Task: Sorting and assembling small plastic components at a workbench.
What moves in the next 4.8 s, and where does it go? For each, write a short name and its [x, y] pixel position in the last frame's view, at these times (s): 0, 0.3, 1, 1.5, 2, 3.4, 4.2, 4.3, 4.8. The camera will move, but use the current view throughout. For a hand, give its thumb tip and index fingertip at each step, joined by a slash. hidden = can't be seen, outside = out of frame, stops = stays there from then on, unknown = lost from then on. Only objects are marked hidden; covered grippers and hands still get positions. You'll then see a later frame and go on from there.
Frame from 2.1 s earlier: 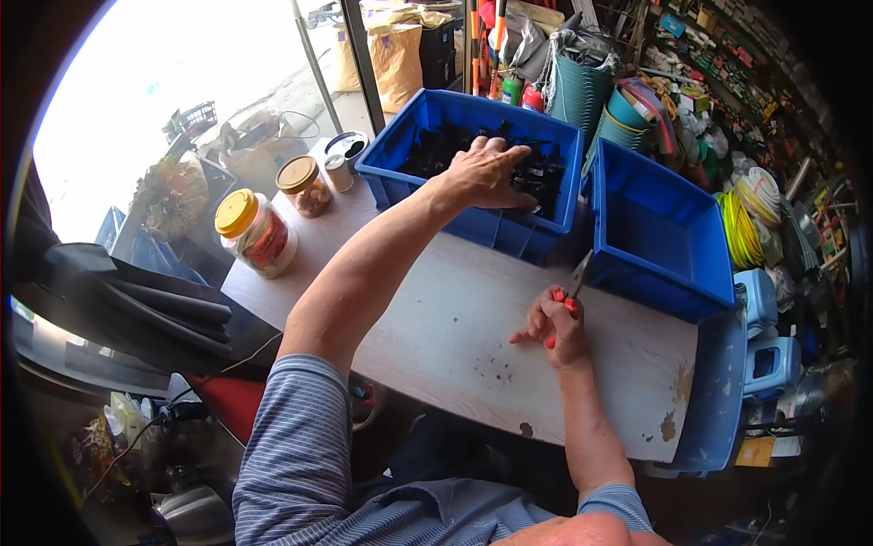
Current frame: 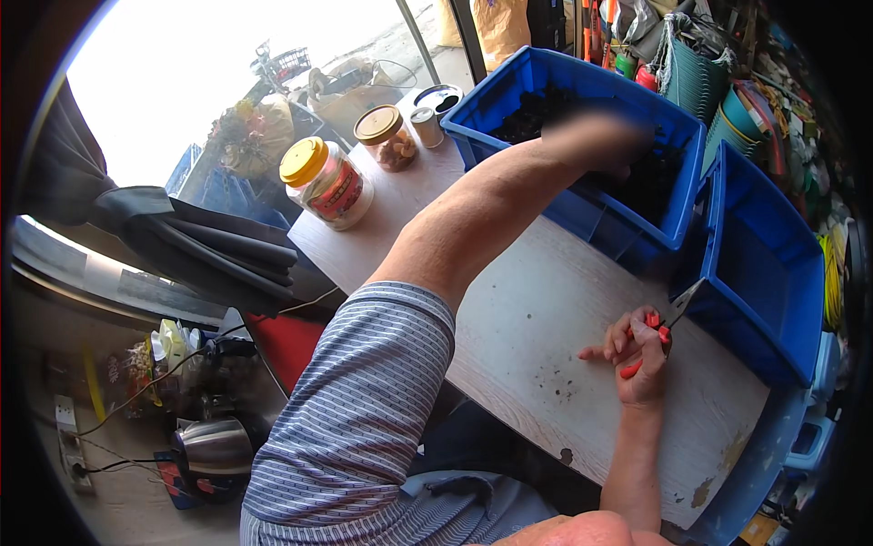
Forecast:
handful of black plastic parts: hidden hidden hidden [633, 147] [618, 128] [565, 103] [490, 214] [490, 227] [495, 247]
left hand: [620, 177]/[641, 142] [617, 176]/[639, 145] [622, 172]/[642, 143] [623, 160]/[643, 123] [619, 136]/[640, 101] [562, 110]/[574, 53] [497, 219]/[491, 166] [493, 225]/[491, 171] [511, 261]/[499, 208]

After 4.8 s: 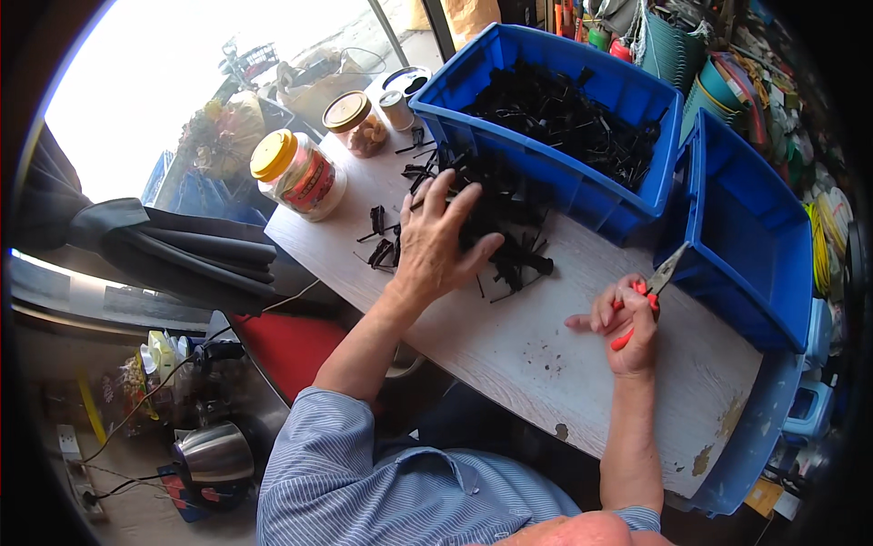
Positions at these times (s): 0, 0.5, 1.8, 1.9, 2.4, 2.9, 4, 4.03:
handful of black plastic parts: hidden hidden hidden hidden [550, 112] [547, 91] [451, 183] [452, 189]
left hand: [491, 238]/[476, 186] [483, 168]/[464, 130] [526, 132]/[547, 107] [526, 133]/[546, 107] [539, 130]/[553, 101] [556, 91]/[562, 58] [462, 188]/[447, 145] [460, 189]/[446, 147]

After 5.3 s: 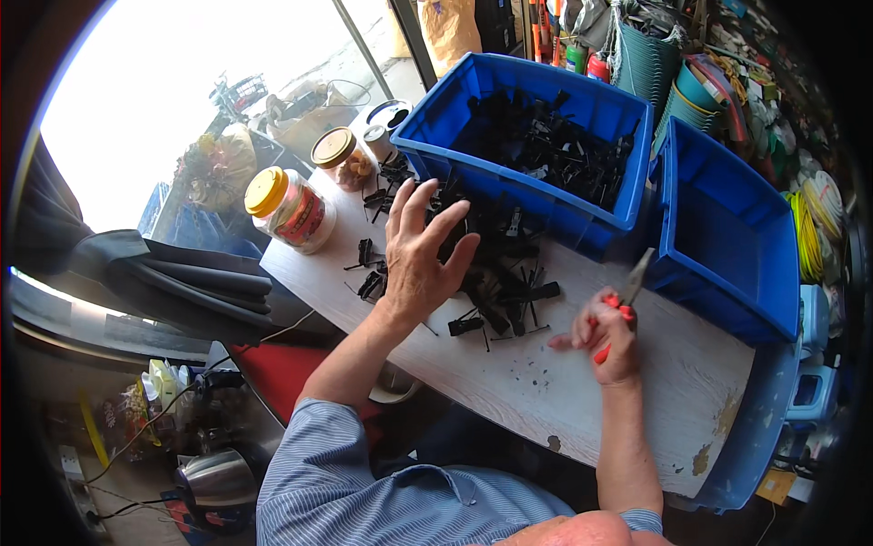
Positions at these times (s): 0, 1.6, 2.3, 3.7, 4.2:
handful of black plastic parts: hidden hidden [555, 143] [564, 117] [483, 100]
left hand: [471, 237]/[465, 204] [575, 163]/[569, 122] [564, 157]/[563, 122] [554, 119]/[571, 90] [487, 111]/[487, 61]

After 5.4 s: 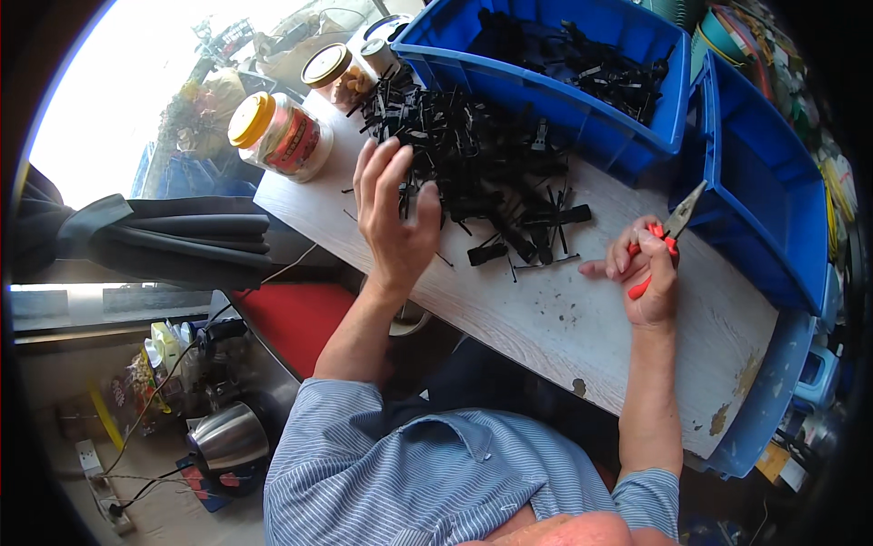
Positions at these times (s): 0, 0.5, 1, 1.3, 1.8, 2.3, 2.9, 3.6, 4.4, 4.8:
red-handled needle-nose pliers: [664, 238] [660, 240] [658, 234] [659, 238] [654, 257] [601, 292] [597, 333] [597, 350] [586, 359] [580, 361]
small black plastic component: hidden hidden [503, 276] [511, 272] [493, 251] [531, 276] [559, 313] [555, 340] [544, 366] [540, 366]
left hand: [429, 188]/[417, 151] [491, 277]/[494, 253] [497, 283]/[498, 265] [505, 279]/[503, 260] [486, 235]/[493, 228] [519, 272]/[531, 254] [548, 310]/[563, 283] [552, 313]/[563, 288] [550, 338]/[540, 344] [545, 338]/[541, 346]
right hand: [640, 235]/[632, 238] [636, 234]/[628, 239] [639, 230]/[632, 232] [639, 228]/[632, 232] [635, 243]/[628, 252] [575, 281]/[572, 287] [573, 319]/[568, 323] [571, 339]/[571, 344] [554, 355]/[558, 360] [549, 356]/[554, 364]

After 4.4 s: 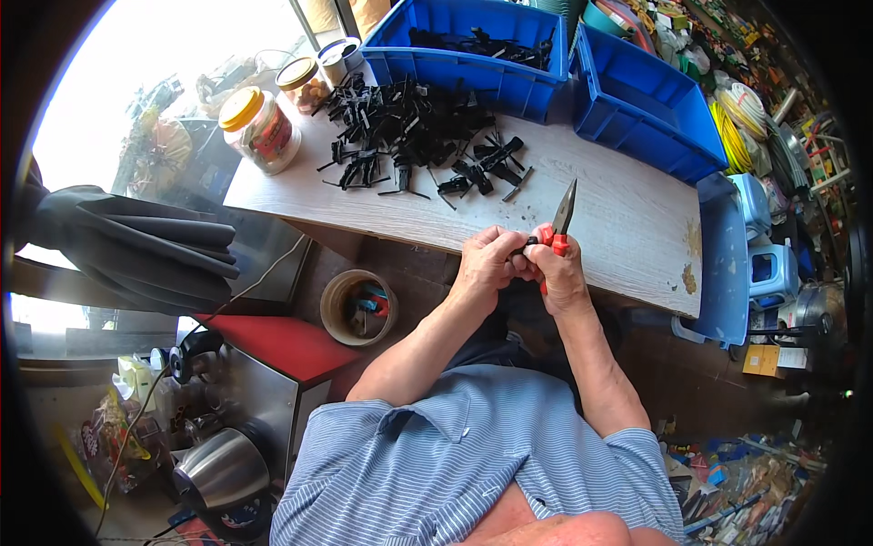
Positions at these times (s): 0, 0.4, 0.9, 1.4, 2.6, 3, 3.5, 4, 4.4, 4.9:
red-handled needle-nose pliers: [557, 240] [552, 242] [560, 239] [563, 242] [549, 284] [547, 288] [565, 292] stops
small black plastic component: [527, 247] [523, 247] [519, 251] [520, 247] [551, 242] [555, 242] [566, 178] [553, 147] [553, 147] [593, 161]
left hand: [522, 234]/[515, 246] [517, 236]/[516, 247] [511, 278]/[520, 241] [522, 262]/[514, 241] [550, 249]/[543, 240] [555, 249]/[547, 239] [553, 200]/[536, 171] [524, 217]/[523, 199] [522, 156]/[518, 143] [586, 172]/[592, 166]
right hand: [529, 248]/[535, 250] [526, 248]/[533, 253] [535, 234]/[540, 250] [545, 239]/[541, 254] [527, 294]/[523, 285] [528, 288]/[520, 286] [549, 296]/[543, 294] [552, 299]/[544, 298] stops

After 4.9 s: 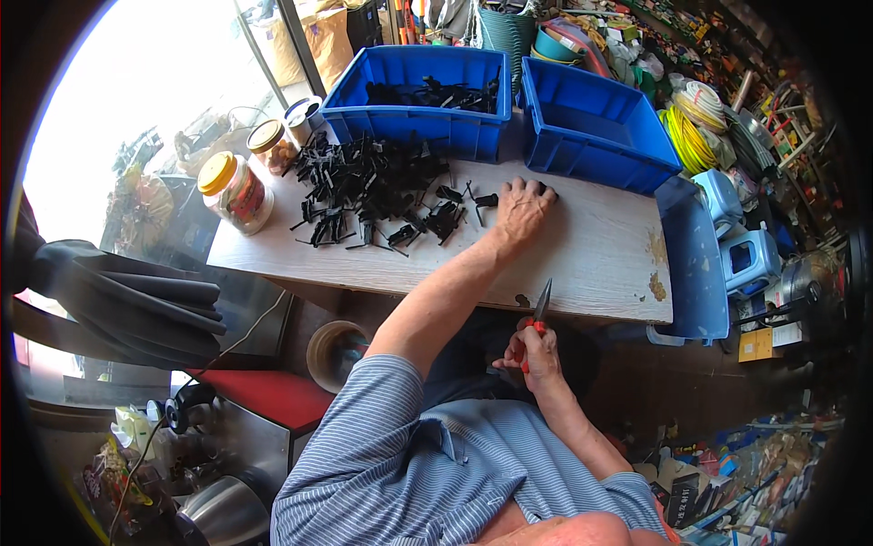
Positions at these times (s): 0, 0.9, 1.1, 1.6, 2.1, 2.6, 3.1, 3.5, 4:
red-handled needle-nose pliers: [535, 324] [541, 322] [549, 319] [554, 309] [547, 304] [538, 311] [530, 318] [526, 325] [525, 323]
small black plastic component: hidden [522, 203] [533, 263] [531, 309] [520, 306] [519, 314] [511, 324] stops
left hand: [542, 203]/[548, 195] [516, 214]/[515, 201] [523, 279]/[526, 258] [525, 333]/[522, 310] [502, 301]/[505, 288] [507, 309]/[519, 311] [504, 312]/[504, 320] [506, 324]/[505, 329] [505, 319]/[506, 322]
right hand: [521, 329]/[516, 332] [525, 322]/[524, 330] [533, 317]/[529, 326] [537, 312]/[538, 304] [529, 312]/[529, 303] [521, 318]/[519, 319] [510, 324]/[514, 327] [506, 330]/[514, 338] [505, 328]/[513, 336]

